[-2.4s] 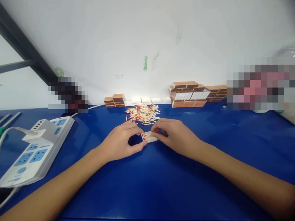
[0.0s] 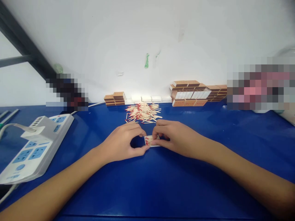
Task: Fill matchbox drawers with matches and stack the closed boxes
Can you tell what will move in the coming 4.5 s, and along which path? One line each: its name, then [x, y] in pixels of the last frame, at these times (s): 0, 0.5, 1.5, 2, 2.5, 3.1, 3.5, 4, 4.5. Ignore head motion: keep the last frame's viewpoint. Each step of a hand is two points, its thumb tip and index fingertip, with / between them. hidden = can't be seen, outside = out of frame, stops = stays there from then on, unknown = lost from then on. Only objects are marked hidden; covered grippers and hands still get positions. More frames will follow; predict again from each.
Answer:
small bunch of red-tipped matches: hidden hidden [155, 128] [153, 128] [154, 131] [150, 140] hidden hidden hidden
small bunch of red-tipped matches: hidden hidden hidden hidden hidden hidden hidden [155, 118] [155, 124]
right hand: [153, 142]/[155, 141] [152, 124]/[154, 124] [162, 124]/[163, 127] [154, 130]/[155, 129] [157, 129]/[160, 132] [152, 139]/[157, 141] [151, 132]/[156, 134] [157, 119]/[159, 120] [157, 123]/[162, 125]

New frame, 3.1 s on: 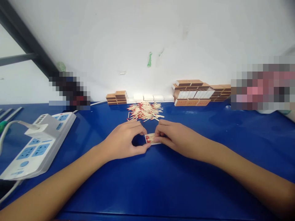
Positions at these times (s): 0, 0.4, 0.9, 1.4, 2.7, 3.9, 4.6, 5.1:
small bunch of red-tipped matches: hidden hidden [157, 117] [157, 123] [158, 126] [160, 125] [160, 125] [163, 116]
right hand: [154, 138]/[159, 140] [154, 131]/[158, 133] [159, 118]/[161, 119] [159, 122]/[164, 124] [162, 125]/[164, 128] [164, 124]/[166, 127] [166, 122]/[167, 126] [170, 115]/[170, 118]

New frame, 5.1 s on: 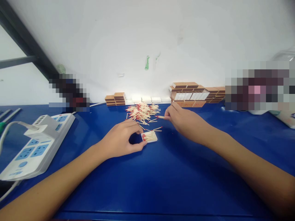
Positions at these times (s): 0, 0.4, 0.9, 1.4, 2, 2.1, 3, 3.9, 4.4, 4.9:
small bunch of red-tipped matches: [161, 117] [151, 133] [150, 137] [149, 137] hidden hidden hidden hidden hidden hidden
right hand: [167, 116]/[167, 119] [158, 133]/[160, 136] [154, 136]/[156, 138] [154, 136]/[156, 138] [154, 135]/[156, 137] [154, 135]/[156, 136] [160, 122]/[161, 124] [156, 129]/[160, 132] [154, 130]/[156, 132] [159, 127]/[162, 130]

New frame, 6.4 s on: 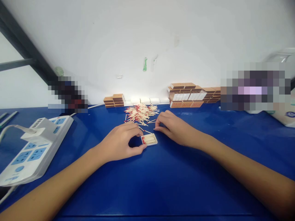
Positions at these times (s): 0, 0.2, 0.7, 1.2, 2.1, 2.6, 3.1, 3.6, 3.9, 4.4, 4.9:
small bunch of red-tipped matches: hidden hidden hidden hidden hidden hidden [150, 123] [158, 128] [158, 128] [157, 127] [155, 129]
right hand: [155, 127]/[158, 130] [155, 125]/[150, 125] [150, 133]/[151, 136] [150, 137]/[150, 138] [158, 130]/[159, 134] [156, 128]/[158, 131] [153, 122]/[154, 122] [160, 122]/[163, 125] [161, 123]/[154, 119] [159, 125]/[160, 128] [158, 126]/[160, 129]

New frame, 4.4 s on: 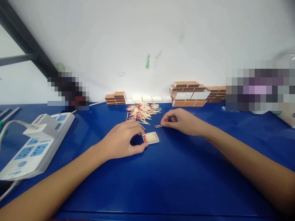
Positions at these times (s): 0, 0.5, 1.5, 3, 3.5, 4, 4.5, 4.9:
small bunch of red-tipped matches: [159, 126] [157, 128] [162, 114] [154, 128] [154, 128] [149, 137] [150, 138] hidden
right hand: [161, 124]/[162, 127] [160, 125]/[162, 128] [162, 116]/[164, 118] [157, 127]/[160, 129] [159, 126]/[162, 130] [151, 137]/[153, 139] [153, 137]/[156, 139] [154, 135]/[152, 138]

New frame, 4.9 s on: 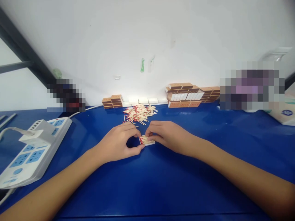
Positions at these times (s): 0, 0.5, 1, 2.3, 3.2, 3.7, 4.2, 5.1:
right hand: [150, 137]/[148, 140] [148, 137]/[146, 140] [150, 136]/[149, 138] [149, 139]/[151, 141] [173, 98]/[175, 101] unknown

